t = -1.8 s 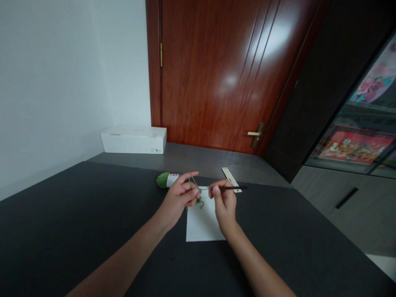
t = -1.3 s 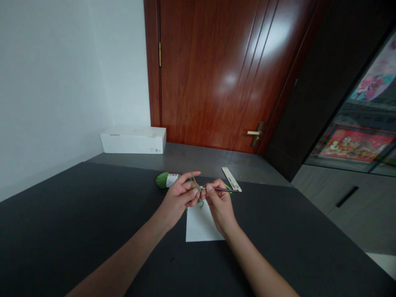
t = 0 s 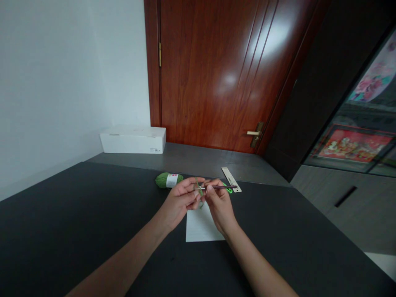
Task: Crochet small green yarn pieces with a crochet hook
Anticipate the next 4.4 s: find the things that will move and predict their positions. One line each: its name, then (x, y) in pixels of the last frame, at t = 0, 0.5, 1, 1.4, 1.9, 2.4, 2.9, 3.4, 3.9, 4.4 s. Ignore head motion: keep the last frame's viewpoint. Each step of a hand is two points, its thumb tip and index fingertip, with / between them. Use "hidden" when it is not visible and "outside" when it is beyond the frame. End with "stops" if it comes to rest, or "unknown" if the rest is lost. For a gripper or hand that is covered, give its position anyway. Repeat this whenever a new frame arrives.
dark-handled crochet hook: (217, 187) (216, 186) (206, 175) (206, 175) (202, 172) (202, 172) (208, 176) stops
green working yarn with small crochet stitches: (200, 190) (200, 190) (189, 183) (189, 183) (189, 184) (188, 183) (192, 186) stops
white spiral notepad: (204, 216) (204, 216) (204, 216) (204, 216) (212, 211) (214, 211) (204, 218) stops
small pink stitch marker: hidden hidden (178, 212) hidden hidden hidden (195, 193) stops
left hand: (203, 194)/(204, 181) (201, 191)/(204, 183) (193, 182)/(194, 175) (192, 183)/(193, 175) (190, 184)/(192, 175) (190, 183)/(191, 174) (195, 186)/(195, 178) stops
right hand: (209, 186)/(209, 189) (206, 186)/(207, 189) (180, 213)/(182, 209) (180, 213)/(179, 212) (181, 213)/(181, 211) (188, 208)/(185, 209) (200, 193)/(198, 197) (201, 194)/(198, 197) (198, 191)/(198, 190) (198, 191)/(200, 194)

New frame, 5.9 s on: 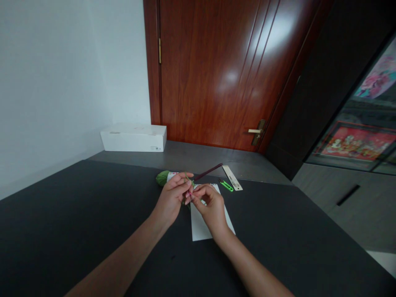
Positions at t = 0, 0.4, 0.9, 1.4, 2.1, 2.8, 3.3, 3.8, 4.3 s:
dark-handled crochet hook: (206, 173) (207, 174) (206, 173) (203, 172) (211, 178) (213, 179) (218, 188) (217, 185) (213, 186)
green working yarn with small crochet stitches: (191, 185) (191, 185) (191, 184) (189, 181) (193, 185) (194, 186) (200, 189) stops
small pink stitch marker: (192, 196) (192, 195) (191, 195) (197, 195) (205, 196) (216, 197) hidden hidden hidden
left hand: (194, 184)/(193, 177) (194, 184)/(193, 178) (193, 183)/(192, 178) (192, 182)/(190, 176) (196, 184)/(194, 179) (198, 186)/(197, 180) (200, 189)/(202, 182) (201, 192)/(202, 181) (201, 192)/(200, 181)
right hand: (191, 196)/(193, 200) (193, 195)/(192, 200) (192, 192)/(193, 196) (200, 195)/(201, 197) (209, 185)/(209, 179) (214, 181)/(212, 175) (204, 187)/(205, 187) stops

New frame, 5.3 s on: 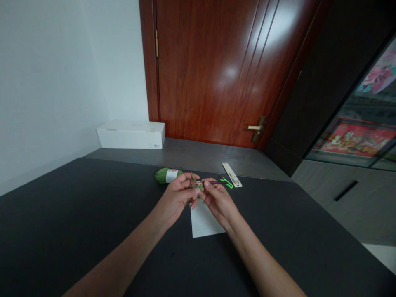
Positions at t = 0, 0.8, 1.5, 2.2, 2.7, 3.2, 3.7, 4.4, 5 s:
dark-handled crochet hook: (211, 183) (207, 182) (220, 177) (208, 183) (212, 181) (215, 180) (212, 180) (210, 172) (207, 174)
green working yarn with small crochet stitches: (199, 186) (199, 186) (197, 184) (186, 179) (128, 170) (153, 192) (174, 206) (177, 185) (190, 169)
left hand: (202, 190)/(198, 179) (202, 189)/(199, 179) (200, 184)/(193, 162) (184, 167)/(186, 159) (113, 156)/(116, 163) (159, 170)/(151, 182) (175, 185)/(181, 175) (186, 172)/(186, 156) (194, 173)/(196, 157)
right hand: (205, 182)/(204, 183) (205, 182)/(203, 183) (213, 178)/(208, 180) (197, 189)/(201, 195) (205, 182)/(208, 191) (207, 180)/(210, 188) (201, 183)/(202, 185) (198, 173)/(198, 176) (196, 176)/(197, 181)

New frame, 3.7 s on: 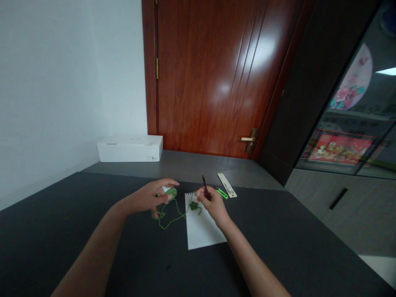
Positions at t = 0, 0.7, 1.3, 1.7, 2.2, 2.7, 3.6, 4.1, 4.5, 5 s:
dark-handled crochet hook: (206, 190) (204, 182) (201, 184) (199, 185) (201, 184) (205, 181) (205, 190) (205, 199) (203, 198) (206, 183)
green working yarn with small crochet stitches: (170, 216) (173, 196) (186, 180) (183, 180) (186, 186) (183, 182) (184, 183) (188, 186) (190, 187) (193, 188)
left hand: (171, 196)/(177, 187) (182, 183)/(182, 168) (189, 184)/(191, 169) (188, 183)/(188, 170) (190, 186)/(192, 179) (187, 184)/(185, 174) (190, 185)/(188, 176) (192, 188)/(192, 178) (194, 189)/(194, 178) (195, 192)/(198, 181)
right hand: (196, 193)/(197, 196) (193, 183)/(193, 187) (191, 186)/(192, 191) (189, 188)/(190, 193) (190, 185)/(192, 191) (200, 181)/(194, 189) (197, 186)/(193, 190) (195, 193)/(193, 194) (195, 194)/(192, 195) (203, 179)/(203, 187)

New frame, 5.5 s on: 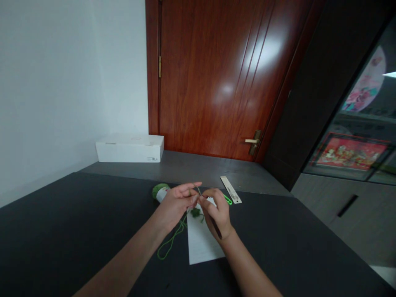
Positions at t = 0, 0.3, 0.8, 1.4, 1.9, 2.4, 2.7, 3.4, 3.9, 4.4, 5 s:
dark-handled crochet hook: (210, 215) (218, 201) (221, 195) (213, 192) (217, 191) (219, 189) (219, 189) (216, 186) (214, 216) (217, 219) (223, 196)
left hand: (201, 197)/(202, 184) (201, 199)/(203, 183) (200, 203)/(204, 188) (198, 201)/(202, 185) (198, 206)/(203, 186) (196, 204)/(203, 188) (196, 206)/(203, 189) (191, 204)/(198, 191) (198, 201)/(203, 187) (202, 202)/(205, 187) (200, 197)/(202, 188)
right hand: (202, 201)/(201, 202) (206, 196)/(206, 198) (211, 193)/(211, 195) (202, 190)/(206, 192) (203, 191)/(207, 191) (207, 189)/(210, 189) (207, 189)/(210, 189) (208, 189)/(210, 189) (199, 203)/(196, 205) (202, 202)/(198, 204) (211, 194)/(209, 195)

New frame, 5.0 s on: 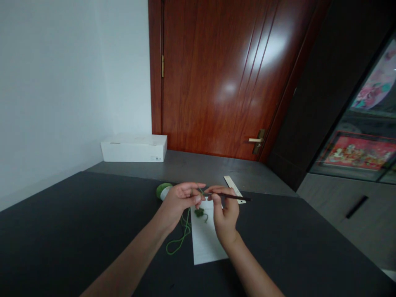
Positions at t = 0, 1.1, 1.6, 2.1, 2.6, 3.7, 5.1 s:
dark-handled crochet hook: (227, 196) (216, 190) (221, 192) (215, 191) (222, 195) (215, 191) (225, 212)
left hand: (204, 197)/(206, 187) (202, 198)/(204, 187) (203, 197)/(204, 180) (202, 200)/(203, 179) (203, 200)/(203, 179) (200, 206)/(205, 182) (203, 211)/(210, 186)
right hand: (215, 194)/(213, 195) (211, 186)/(212, 195) (210, 187)/(214, 192) (209, 187)/(211, 195) (206, 188)/(213, 195) (210, 188)/(212, 192) (207, 201)/(208, 204)

